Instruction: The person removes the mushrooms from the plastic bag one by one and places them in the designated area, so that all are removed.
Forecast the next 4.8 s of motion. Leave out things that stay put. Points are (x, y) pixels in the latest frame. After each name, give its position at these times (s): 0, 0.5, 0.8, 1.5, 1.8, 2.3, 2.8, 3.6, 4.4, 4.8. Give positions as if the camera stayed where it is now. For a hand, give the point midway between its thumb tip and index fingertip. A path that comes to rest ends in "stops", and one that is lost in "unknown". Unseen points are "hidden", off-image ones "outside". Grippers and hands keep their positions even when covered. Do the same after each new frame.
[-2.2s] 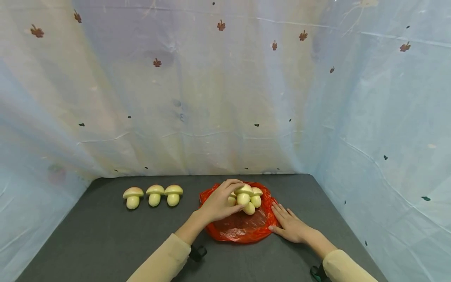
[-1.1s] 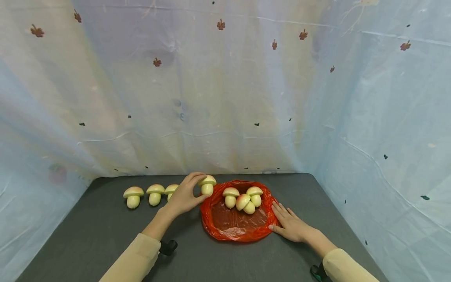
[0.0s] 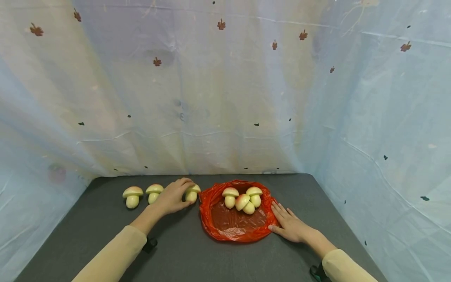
left hand: (191, 194) (191, 196) (191, 196) (194, 193) (204, 194) (224, 199) (239, 204) (245, 205) stops

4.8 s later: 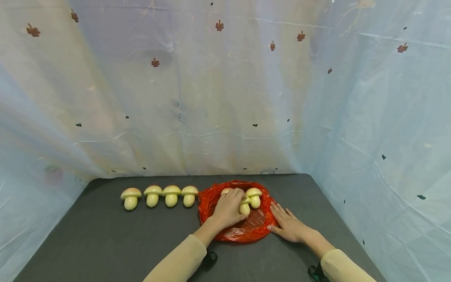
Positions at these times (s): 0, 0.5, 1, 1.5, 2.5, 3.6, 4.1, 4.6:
pale yellow toy mushroom: (244, 205) (242, 205) (235, 204) (220, 204) (181, 205) (139, 216) (124, 221) (121, 222)
left hand: (244, 208) (242, 207) (234, 208) (219, 207) (179, 210) (135, 221) (122, 225) (119, 227)

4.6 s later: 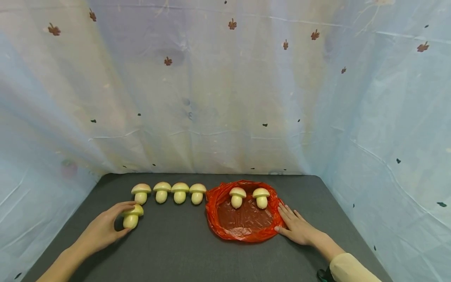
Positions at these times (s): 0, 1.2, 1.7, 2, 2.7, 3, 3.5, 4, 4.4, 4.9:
left hand: (129, 221) (129, 222) (136, 212) (151, 204) (190, 192) (206, 190) (227, 190) (237, 196) (238, 200) (239, 199)

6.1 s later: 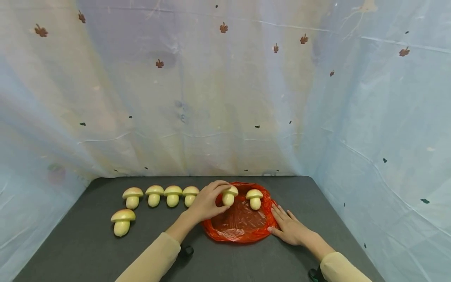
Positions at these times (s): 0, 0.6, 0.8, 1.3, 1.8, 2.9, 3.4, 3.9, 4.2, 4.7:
pale yellow toy mushroom: (229, 196) (214, 192) (208, 192) (192, 194) (175, 196) (149, 212) (146, 217) stops
left hand: (228, 198) (211, 195) (205, 195) (189, 197) (171, 200) (145, 216) (143, 221) stops

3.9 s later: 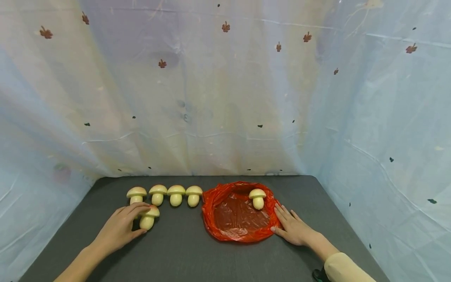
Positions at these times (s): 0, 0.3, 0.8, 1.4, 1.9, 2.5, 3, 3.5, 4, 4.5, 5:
left hand: (145, 222) (145, 222) (146, 220) (161, 202) (181, 197) (207, 192) (227, 193) (242, 194) (250, 196) (254, 196) (259, 198)

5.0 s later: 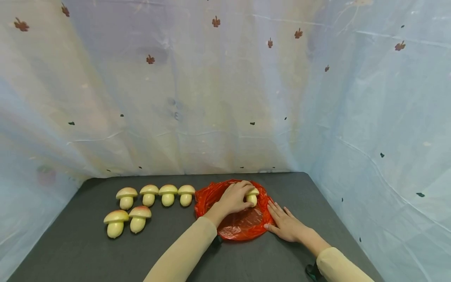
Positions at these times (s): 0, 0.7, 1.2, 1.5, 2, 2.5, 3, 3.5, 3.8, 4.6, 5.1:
pale yellow toy mushroom: (252, 197) (251, 197) (250, 196) (249, 195) (243, 194) (232, 196) (218, 198) (202, 201) (192, 203) (170, 209) (165, 216)
left hand: (252, 196) (252, 197) (250, 197) (249, 195) (244, 196) (231, 198) (216, 200) (200, 203) (189, 205) (168, 212) (163, 217)

